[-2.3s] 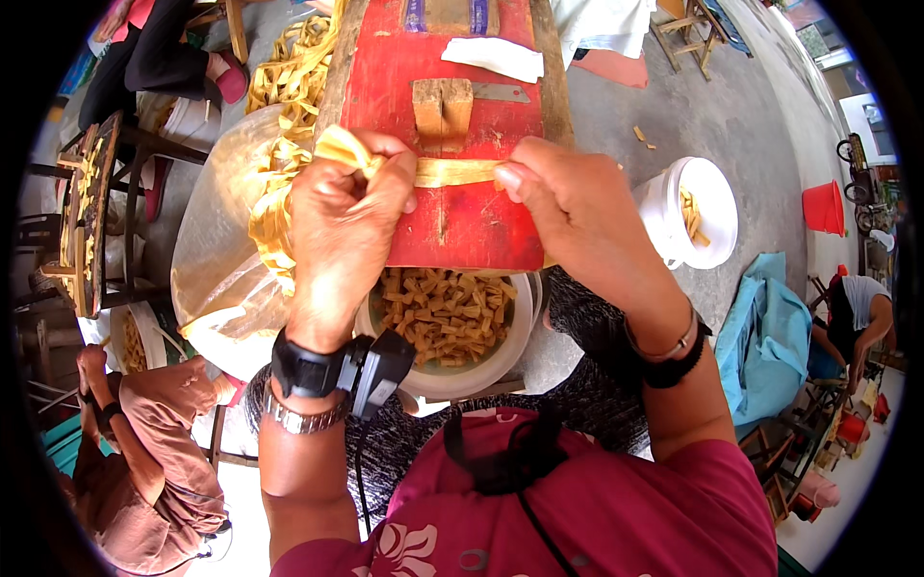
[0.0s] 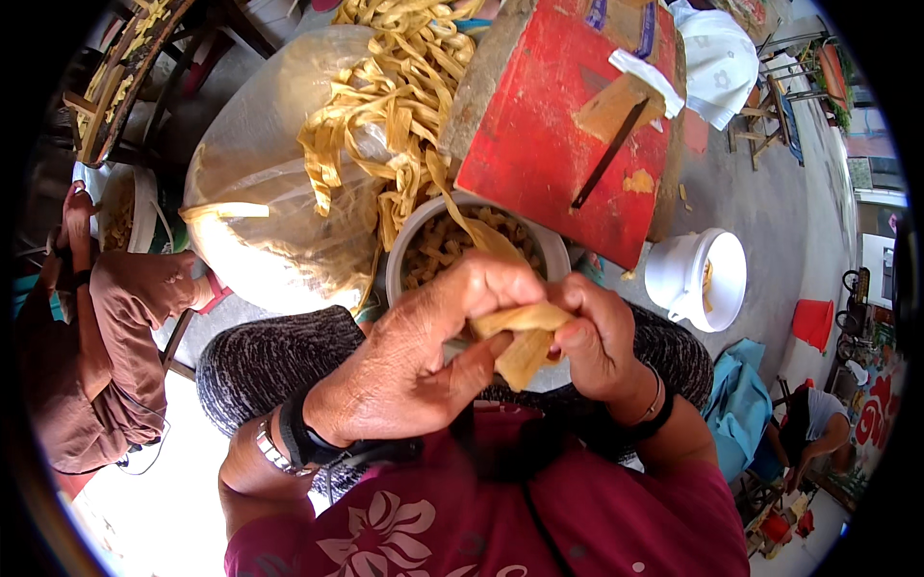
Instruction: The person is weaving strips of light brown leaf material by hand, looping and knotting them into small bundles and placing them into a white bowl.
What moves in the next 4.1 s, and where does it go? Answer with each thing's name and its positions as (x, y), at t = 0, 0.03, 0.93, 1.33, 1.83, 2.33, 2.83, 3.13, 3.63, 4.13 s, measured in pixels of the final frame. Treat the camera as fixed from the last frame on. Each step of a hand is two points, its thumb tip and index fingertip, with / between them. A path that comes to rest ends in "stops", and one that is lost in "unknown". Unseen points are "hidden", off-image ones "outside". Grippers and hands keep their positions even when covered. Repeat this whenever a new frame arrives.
long light brown strip: (517, 310) (520, 314) (519, 316) (509, 304) (497, 307) (515, 312) (590, 227) (590, 162) (571, 313) (483, 372)
left hand: (516, 351)/(529, 285) (516, 345)/(536, 273) (511, 260)/(548, 286) (413, 210)/(493, 294) (484, 245)/(520, 285) (501, 291)/(499, 288) (555, 192)/(563, 188) (556, 135)/(559, 134) (558, 311)/(538, 323) (468, 262)/(482, 295)
right hand: (554, 334)/(548, 324) (553, 329)/(545, 323) (569, 292)/(544, 253) (599, 297)/(570, 296) (528, 325)/(514, 316) (541, 337)/(541, 331) (632, 256)/(627, 272) (625, 187)/(630, 210) (608, 394)/(598, 364) (564, 447)/(541, 428)

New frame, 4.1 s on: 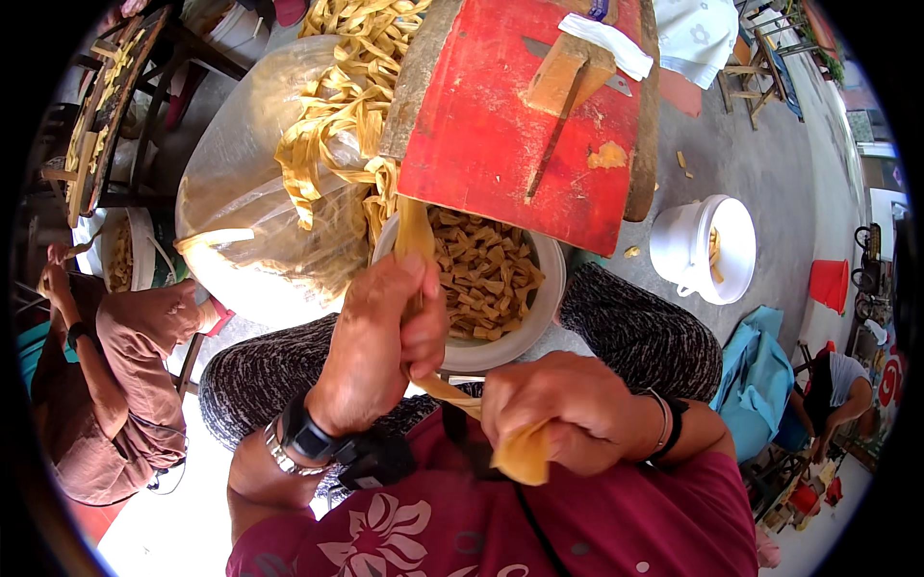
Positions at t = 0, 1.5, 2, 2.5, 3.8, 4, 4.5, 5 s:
long light brown strip: (440, 387) (449, 273) (486, 306) (458, 333) (500, 296) (549, 205) (580, 207) (485, 358)
left hand: (424, 270)/(444, 302) (526, 379)/(552, 273) (507, 351)/(555, 316) (404, 280)/(495, 327) (453, 270)/(449, 254) (489, 171)/(492, 160) (463, 135)/(457, 127) (472, 252)/(503, 294)
right hand: (523, 466)/(505, 443) (544, 336)/(511, 327) (607, 333)/(529, 251) (570, 298)/(544, 288) (565, 322)/(570, 322) (623, 237)/(620, 256) (604, 232)/(612, 251) (492, 495)/(497, 464)

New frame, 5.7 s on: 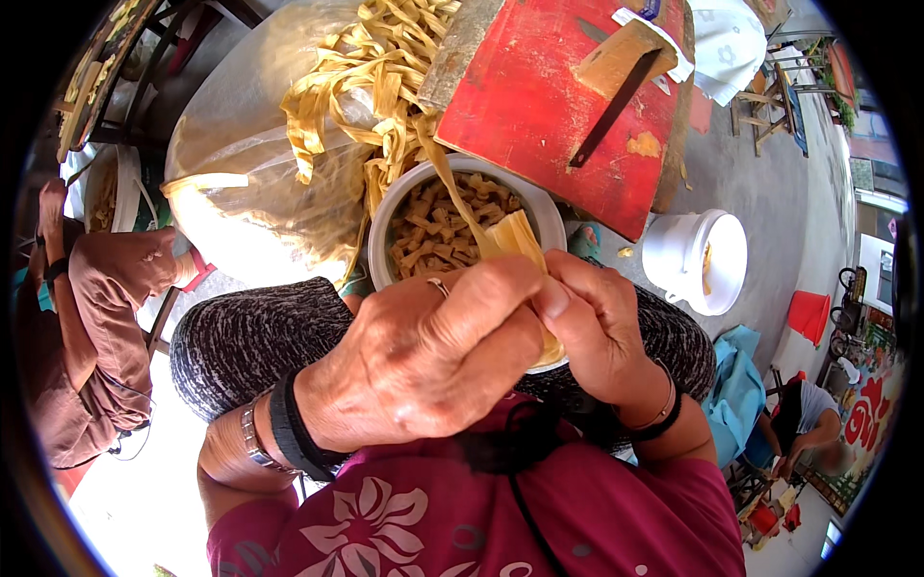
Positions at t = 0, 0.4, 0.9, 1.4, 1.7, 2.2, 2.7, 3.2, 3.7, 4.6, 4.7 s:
long light brown strip: (508, 245) (505, 317) (547, 330) (528, 297) (476, 302) (462, 284) (509, 256) (529, 269) (634, 129) (522, 310) (493, 312)
left hand: (514, 343)/(507, 326) (527, 340)/(504, 303) (508, 321)/(587, 260) (541, 296)/(580, 302) (410, 184)/(515, 280) (442, 182)/(508, 267) (489, 195)/(495, 227) (499, 234)/(501, 223) (585, 87)/(593, 86) (497, 213)/(524, 250) (474, 200)/(509, 237)
right hand: (535, 291)/(545, 315) (529, 354)/(518, 299) (562, 320)/(538, 276) (600, 341)/(568, 229) (600, 308)/(586, 293) (511, 333)/(508, 315) (538, 308)/(556, 310) (553, 303)/(561, 310) (676, 170)/(677, 205) (544, 470)/(521, 448) (521, 473)/(501, 455)

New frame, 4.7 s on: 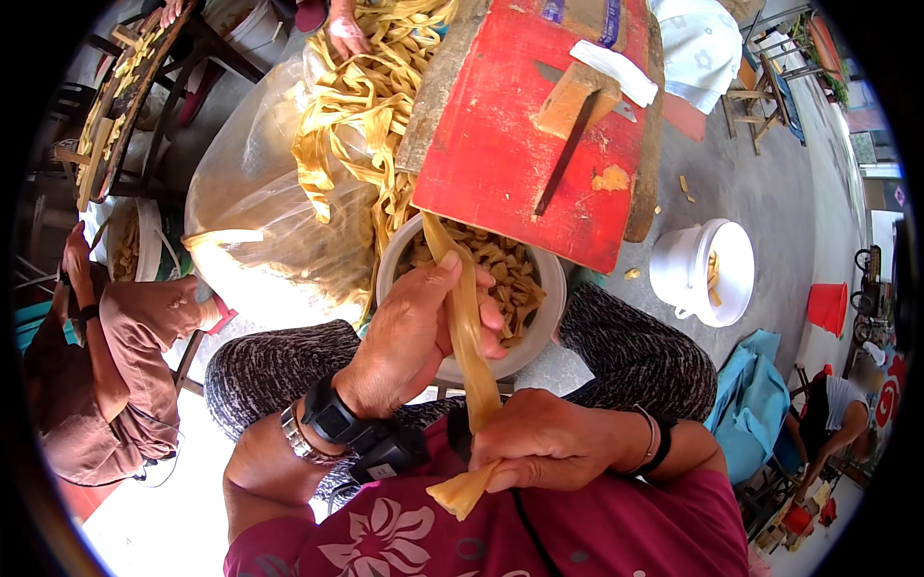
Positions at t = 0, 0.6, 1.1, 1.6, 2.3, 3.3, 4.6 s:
long light brown strip: (471, 353) (505, 365) (502, 361) (520, 462) (504, 458) (477, 449) (489, 372)
left hand: (451, 254)/(490, 282) (511, 470)/(518, 451) (494, 430)/(507, 425) (533, 479)/(561, 430) (498, 454)/(549, 435) (425, 436)/(491, 464) (494, 360)/(487, 345)
right hand: (494, 492)/(484, 477) (545, 388)/(505, 368) (513, 397)/(512, 402) (551, 471)/(549, 439) (579, 442)/(542, 371) (523, 470)/(529, 454) (506, 409)/(511, 394)

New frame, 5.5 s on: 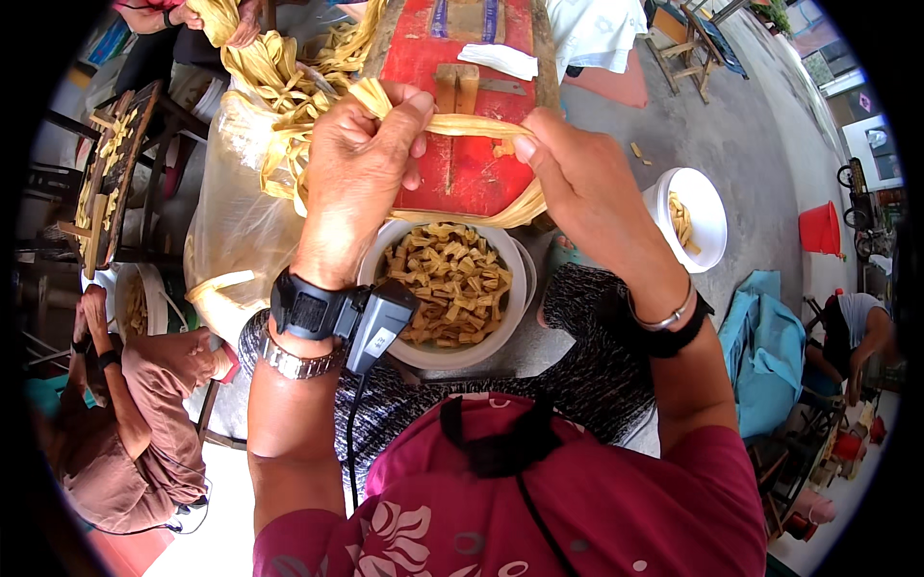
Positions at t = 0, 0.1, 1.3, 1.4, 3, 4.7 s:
long light brown strip: (465, 127) (460, 128) (396, 391) (443, 456) (422, 369) (430, 344)
left hand: (419, 101)/(425, 109) (422, 102)/(421, 125) (378, 363)/(415, 386) (387, 377)/(424, 402) (513, 424)/(508, 365) (465, 344)/(468, 341)
right hand: (527, 143)/(543, 153) (515, 144)/(527, 150) (496, 435)/(471, 439) (503, 437)/(474, 435) (507, 398)/(489, 371) (490, 367)/(495, 351)

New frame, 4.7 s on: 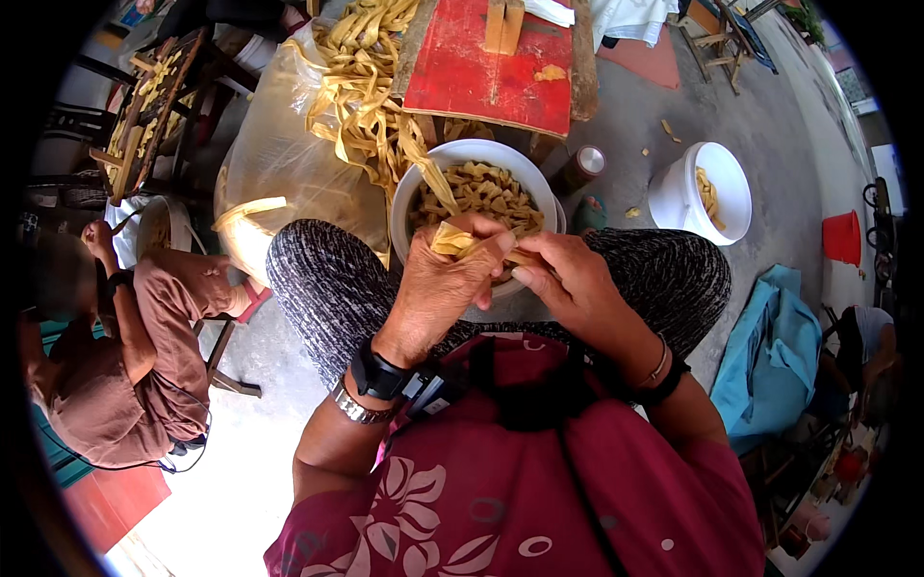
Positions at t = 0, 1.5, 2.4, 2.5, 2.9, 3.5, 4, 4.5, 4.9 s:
long light brown strip: (469, 242) (504, 151) (514, 333) (535, 324) (510, 276) (534, 326) (525, 283) (551, 293) (500, 279)
left hand: (506, 238)/(508, 241) (481, 225)/(476, 228) (489, 256)/(482, 300) (518, 290)/(502, 321) (510, 307)/(511, 290) (537, 334)/(556, 271) (551, 290)/(561, 255) (468, 240)/(537, 284) (497, 228)/(541, 272)
right hand: (526, 274)/(532, 261) (548, 189)/(540, 201) (578, 258)/(541, 257) (574, 255)/(540, 242) (525, 267)/(514, 285) (558, 299)/(535, 284) (555, 267)/(553, 228) (634, 263)/(611, 269) (537, 302)/(517, 302)

